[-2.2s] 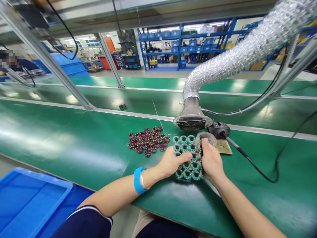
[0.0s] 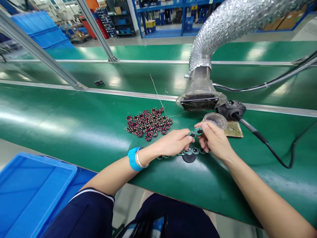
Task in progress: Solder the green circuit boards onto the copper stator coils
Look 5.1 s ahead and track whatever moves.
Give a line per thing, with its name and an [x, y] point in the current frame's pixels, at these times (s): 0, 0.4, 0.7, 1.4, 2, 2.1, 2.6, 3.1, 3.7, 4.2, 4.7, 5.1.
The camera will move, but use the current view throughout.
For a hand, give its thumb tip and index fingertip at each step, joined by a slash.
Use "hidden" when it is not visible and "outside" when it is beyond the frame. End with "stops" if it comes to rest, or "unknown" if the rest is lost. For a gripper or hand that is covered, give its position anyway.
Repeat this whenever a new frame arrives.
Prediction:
panel of round green circuit boards: [191, 144] [183, 146] [180, 148] [184, 148] [180, 146] [178, 147] [177, 147] [171, 152] [176, 150] [175, 149] [185, 152] [199, 150]
left hand: [192, 138]/[189, 146] [192, 129]/[190, 136] [188, 130]/[193, 130] [193, 139]/[201, 137] [193, 135]/[192, 138] [192, 134]/[189, 140] [192, 137]/[193, 135] [188, 134]/[190, 137] [196, 133]/[196, 135] [190, 130]/[195, 124] [198, 121]/[193, 125] [203, 130]/[198, 142]
right hand: [202, 125]/[196, 130] [196, 126]/[192, 129] [194, 132]/[193, 132] [206, 145]/[210, 146] [200, 133]/[199, 133] [201, 132]/[199, 131] [195, 134]/[194, 137] [190, 137]/[193, 136] [191, 136]/[194, 130] [194, 132]/[192, 129] [192, 132]/[191, 140] [212, 132]/[205, 141]

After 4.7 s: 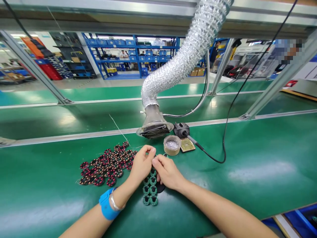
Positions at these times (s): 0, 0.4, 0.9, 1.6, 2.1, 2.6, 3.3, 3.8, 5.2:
panel of round green circuit boards: [151, 182] [161, 174] [159, 173] [154, 162] [149, 162] [150, 161] [149, 159] [150, 166] [151, 162]
left hand: [156, 147]/[155, 152] [158, 155]/[160, 166] [152, 152]/[160, 166] [156, 162]/[152, 163] [153, 165]/[151, 165] [156, 161]/[153, 161] [155, 160]/[151, 162] [156, 170]/[157, 168] [151, 168]/[153, 154]
right hand: [153, 159]/[155, 167] [164, 154]/[165, 163] [163, 154]/[165, 166] [161, 145]/[158, 147] [154, 157]/[158, 164] [155, 155]/[156, 160] [150, 159]/[154, 160] [153, 160]/[150, 159] [152, 164]/[148, 160]

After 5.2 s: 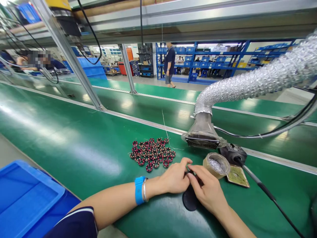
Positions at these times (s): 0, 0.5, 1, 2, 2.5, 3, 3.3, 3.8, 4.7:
soldering iron: [257, 180] [257, 180] [257, 180] [257, 180] [273, 221] [217, 207] [208, 206] [204, 203] [214, 207]
panel of round green circuit boards: [189, 171] [189, 172] [193, 176] [195, 175] stops
copper stator coil: hidden hidden hidden [172, 184] [192, 202] [194, 202] [194, 199] stops
left hand: [187, 177]/[191, 163] [188, 177]/[191, 166] [190, 174]/[190, 167] [171, 189]/[176, 179] [186, 198]/[202, 207] [194, 209]/[194, 205] [190, 203]/[188, 204] [191, 206]/[191, 194] [188, 195]/[190, 197]
right hand: [193, 174]/[188, 168] [193, 171]/[190, 171] [197, 168]/[194, 168] [241, 167]/[246, 162] [246, 190]/[250, 179] [203, 204]/[205, 197] [194, 206]/[197, 196] [194, 203]/[194, 194] [198, 208]/[201, 195]

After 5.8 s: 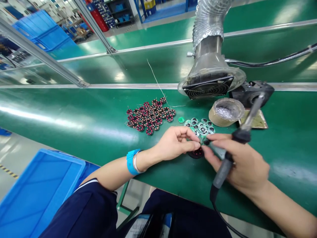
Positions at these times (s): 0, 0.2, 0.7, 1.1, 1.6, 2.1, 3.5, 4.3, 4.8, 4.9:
soldering iron: [229, 159] [238, 156] [214, 158] [218, 156] [216, 166] [249, 169] [249, 180] [216, 163] [212, 167] [215, 166]
round green circuit board: [204, 140] [211, 145] [196, 151] [197, 150] [197, 151] [197, 151] [198, 151] [196, 150] stops
left hand: [200, 146]/[195, 142] [190, 154]/[198, 142] [196, 156]/[195, 148] [193, 151]/[194, 151] [193, 150]/[193, 151] [190, 151]/[192, 152] [191, 153]/[192, 153] [192, 154]/[192, 154] [188, 154]/[189, 154] [187, 154]/[189, 154]
right hand: [209, 148]/[213, 144] [212, 151]/[219, 140] [201, 156]/[197, 146] [203, 155]/[200, 146] [204, 159]/[196, 155] [240, 171]/[238, 150] [236, 176]/[236, 167] [202, 152]/[197, 149] [200, 157]/[192, 151] [204, 155]/[194, 148]

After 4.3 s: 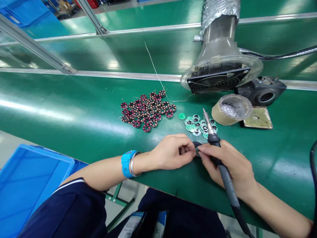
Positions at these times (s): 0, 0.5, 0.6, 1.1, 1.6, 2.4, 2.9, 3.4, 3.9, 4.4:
soldering iron: [222, 167] [217, 171] [221, 170] [256, 175] [251, 173] [237, 163] [220, 162] [221, 168] [249, 173] [245, 181]
left hand: [193, 155]/[194, 155] [189, 154]/[190, 154] [188, 154]/[190, 155] [191, 155]/[190, 155] [191, 154]/[190, 155] [199, 165]/[195, 146] [193, 154]/[191, 150] [193, 152]/[192, 153] [188, 154]/[190, 155] [189, 153]/[190, 155]
right hand: [205, 154]/[200, 151] [203, 158]/[196, 153] [207, 157]/[198, 150] [241, 167]/[238, 163] [234, 166]/[232, 162] [207, 152]/[213, 143] [201, 151]/[200, 144] [203, 155]/[199, 148] [233, 167]/[233, 147] [232, 173]/[224, 168]

